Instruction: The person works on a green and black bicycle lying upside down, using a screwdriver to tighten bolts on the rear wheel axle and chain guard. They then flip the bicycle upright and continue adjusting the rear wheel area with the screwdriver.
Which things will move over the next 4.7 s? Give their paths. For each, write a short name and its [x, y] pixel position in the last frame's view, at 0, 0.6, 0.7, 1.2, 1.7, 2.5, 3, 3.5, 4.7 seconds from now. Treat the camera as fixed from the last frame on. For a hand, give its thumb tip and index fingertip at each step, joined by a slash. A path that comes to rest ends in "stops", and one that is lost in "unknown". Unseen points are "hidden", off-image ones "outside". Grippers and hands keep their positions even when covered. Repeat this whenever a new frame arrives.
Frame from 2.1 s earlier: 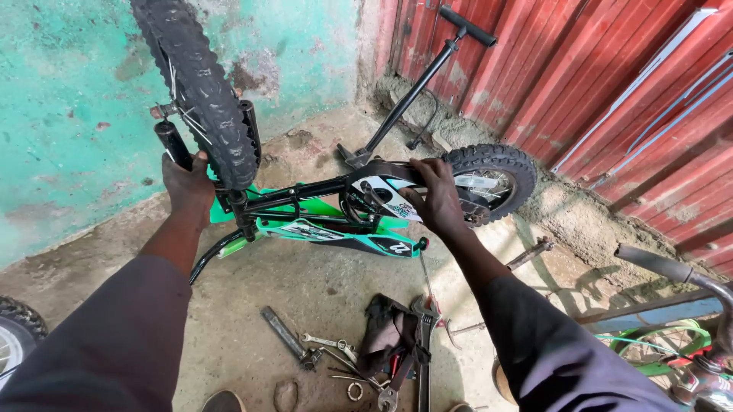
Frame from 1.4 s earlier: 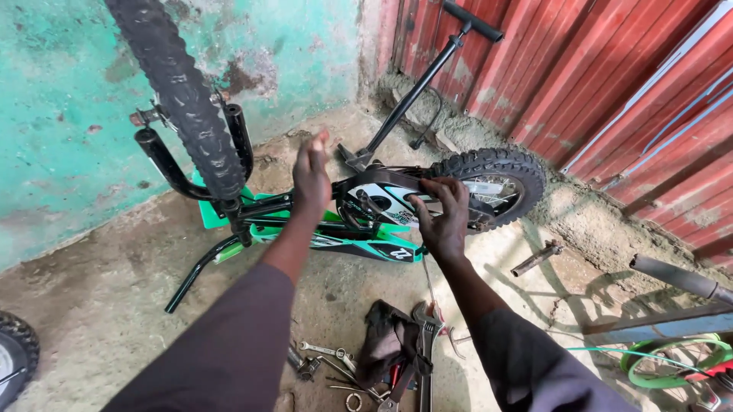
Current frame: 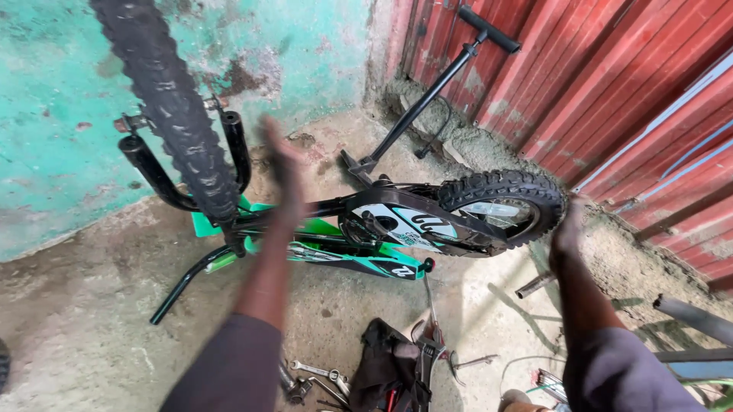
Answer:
green and black bicycle: [341, 221] [348, 229] [346, 227] [341, 225] [333, 224] [313, 241] [312, 238] [320, 237] [320, 237]
left hand: [290, 157]/[269, 120] [361, 204]/[374, 194] [330, 218]/[331, 213] [229, 243]/[229, 246] [189, 172]/[189, 175] [157, 172]/[145, 194] [150, 180]/[139, 182] [324, 329]/[329, 331] [363, 364]/[366, 362]
right hand: [572, 185]/[572, 188] [564, 192]/[550, 202] [572, 191]/[554, 201] [464, 222]/[466, 218] [371, 241]/[381, 222] [345, 245]/[338, 231] [348, 263]/[358, 257] [424, 310]/[428, 311] [402, 361]/[400, 360]

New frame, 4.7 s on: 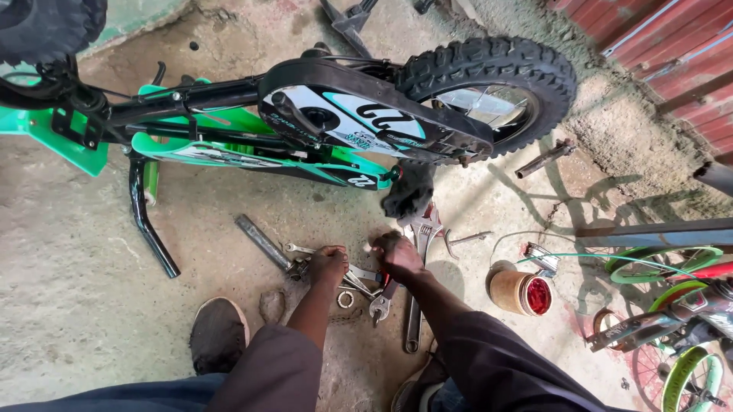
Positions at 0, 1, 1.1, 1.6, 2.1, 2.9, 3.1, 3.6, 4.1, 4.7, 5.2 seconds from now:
red-handled screwdriver: [386, 278] [386, 278] [386, 278] [386, 278] [386, 278] [386, 278] [386, 278] [386, 278] [398, 236] [372, 244] [401, 225]
dark-handled open-jaw wrench: [384, 301] [384, 301] [384, 301] [384, 301] [384, 301] [399, 278] [397, 307] stops
silver combination spanner: [357, 284] [355, 275] [356, 277] [356, 276] [356, 276] [346, 315] stops
left hand: [340, 252]/[343, 250] [330, 251]/[343, 255] [328, 253]/[340, 256] [355, 289]/[351, 291] [346, 270]/[351, 274] [338, 263]/[338, 262] [340, 269]/[341, 266] [349, 261]/[349, 260] [351, 249]/[356, 251] [340, 223]/[342, 237] [370, 182]/[373, 181]
right hand: [378, 251]/[376, 250] [370, 251]/[376, 249] [377, 260]/[382, 261] [377, 260]/[381, 264] [381, 258]/[383, 258] [360, 291]/[363, 288] [367, 280]/[370, 279] [357, 261]/[362, 270] [381, 251]/[392, 242] [366, 256]/[378, 241] [395, 209]/[393, 206]

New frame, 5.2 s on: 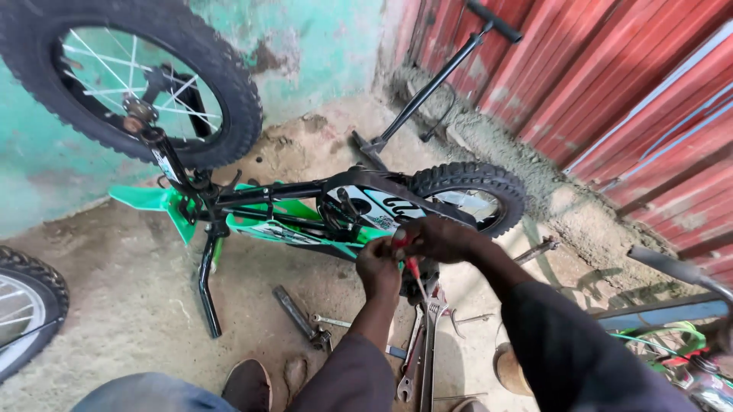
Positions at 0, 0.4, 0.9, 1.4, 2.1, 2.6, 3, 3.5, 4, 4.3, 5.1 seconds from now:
green and black bicycle: [315, 206] [315, 206] [318, 195] [325, 202] [338, 193] stops
red-handled screwdriver: [412, 265] [477, 150] [469, 196] [475, 204] [469, 192] [454, 196] [433, 190] [430, 179] [427, 174] [433, 178] [431, 184]
left hand: [387, 238]/[389, 237] [406, 144]/[417, 142] [369, 156]/[372, 156] [370, 158]/[375, 161] [374, 142]/[379, 140] [392, 144]/[393, 134] [390, 140]/[386, 136] [387, 133]/[393, 132] [390, 137]/[393, 132] [392, 143]/[399, 133] [395, 142]/[401, 138]
right hand: [406, 250]/[405, 250] [493, 112]/[482, 127] [450, 206]/[449, 186] [457, 207]/[455, 192] [454, 197]/[464, 185] [405, 158]/[400, 145] [398, 153]/[399, 144] [399, 141]/[400, 135] [402, 142]/[403, 137] [401, 142]/[404, 144] [404, 145]/[405, 146]

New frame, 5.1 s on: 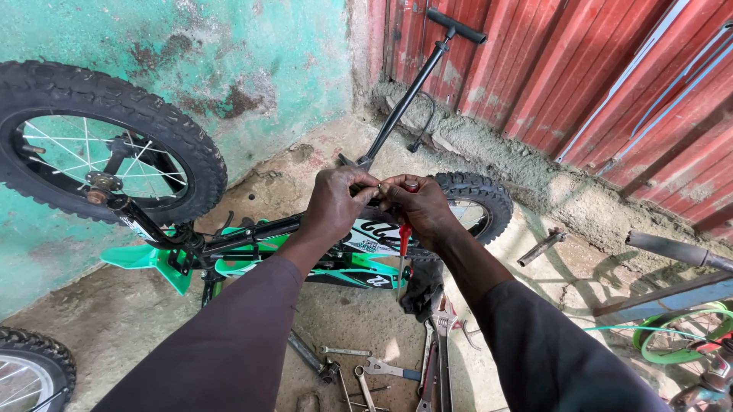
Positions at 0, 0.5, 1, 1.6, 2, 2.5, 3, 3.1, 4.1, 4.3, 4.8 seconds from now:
red-handled screwdriver: [404, 236] [446, 196] [391, 233] [399, 221] [397, 222] [422, 212] [442, 180] [443, 181] [415, 264] [396, 309] [393, 312]
small screw: [379, 187] [382, 177] [380, 163] [366, 171] [382, 166] [382, 198] [380, 213] [381, 213] hidden hidden hidden
left hand: [374, 189]/[379, 185] [379, 179]/[382, 175] [376, 166]/[380, 158] [353, 155]/[354, 156] [387, 168]/[387, 154] [379, 198]/[381, 192] [377, 218]/[376, 214] [376, 218]/[376, 215] [405, 253]/[401, 243] [385, 299]/[383, 295] [382, 323]/[384, 324]
right hand: [383, 190]/[385, 190] [433, 124]/[436, 126] [379, 171]/[379, 170] [384, 168]/[385, 169] [385, 165]/[386, 168] [406, 149]/[408, 157] [507, 90]/[476, 115] [509, 90]/[477, 116] [405, 191]/[399, 216] [387, 261]/[384, 273] [440, 297]/[448, 300]

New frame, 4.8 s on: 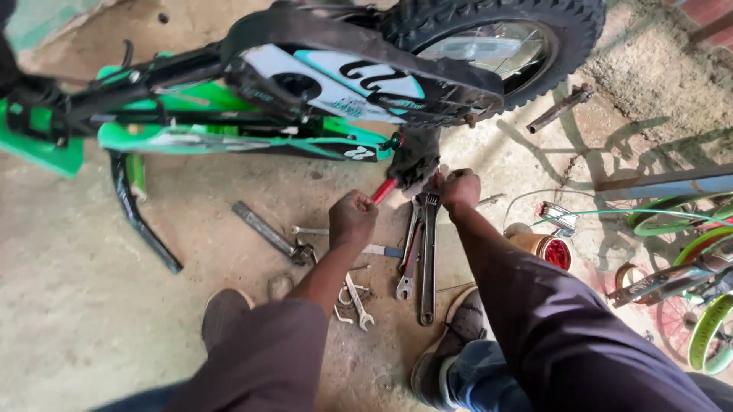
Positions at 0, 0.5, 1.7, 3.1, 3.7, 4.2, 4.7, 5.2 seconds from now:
red-handled screwdriver: [381, 192] [386, 200] [411, 293] stops
long red-handled screwdriver: [438, 179] [426, 181] outside [491, 8] outside outside outside outside
small screw: hidden hidden [381, 20] outside [406, 12] stops
left hand: [368, 206]/[369, 207] [364, 213]/[367, 214] [365, 17]/[381, 5] outside [391, 24]/[398, 6] [397, 27]/[398, 10] [395, 27]/[399, 11] [393, 33]/[398, 16]
right hand: [438, 171]/[446, 174] [424, 171]/[438, 179] outside outside unknown

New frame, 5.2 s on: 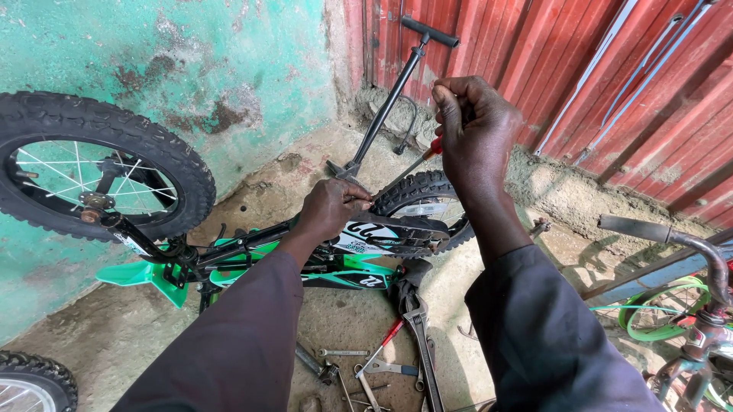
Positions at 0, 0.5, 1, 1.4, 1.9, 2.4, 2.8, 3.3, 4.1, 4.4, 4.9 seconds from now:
red-handled screwdriver: [387, 338] [387, 338] [387, 338] [387, 338] [387, 338] [387, 338] [387, 338] [387, 338] [387, 338] [390, 335] [394, 353]
long red-handled screwdriver: [433, 149] [422, 150] [410, 153] [405, 153] [401, 155] [401, 155] [420, 146] [413, 268] [412, 322] [414, 318] [421, 278]
left hand: [365, 209]/[367, 202] [363, 205]/[369, 203] [358, 208]/[364, 204] [357, 208]/[362, 205] [355, 210]/[361, 207] [355, 210]/[359, 207] [353, 202]/[358, 204] [370, 317]/[364, 323] [386, 326]/[386, 341] [385, 337]/[382, 345] [370, 317]/[369, 322]
right hand: [440, 92]/[440, 95] [423, 123]/[426, 112] [411, 118]/[417, 123] [409, 117]/[414, 121] [402, 121]/[408, 125] [404, 118]/[411, 122] [425, 111]/[432, 113] [406, 248]/[405, 243] [410, 305]/[410, 307] [411, 306]/[409, 305] [415, 266]/[399, 253]

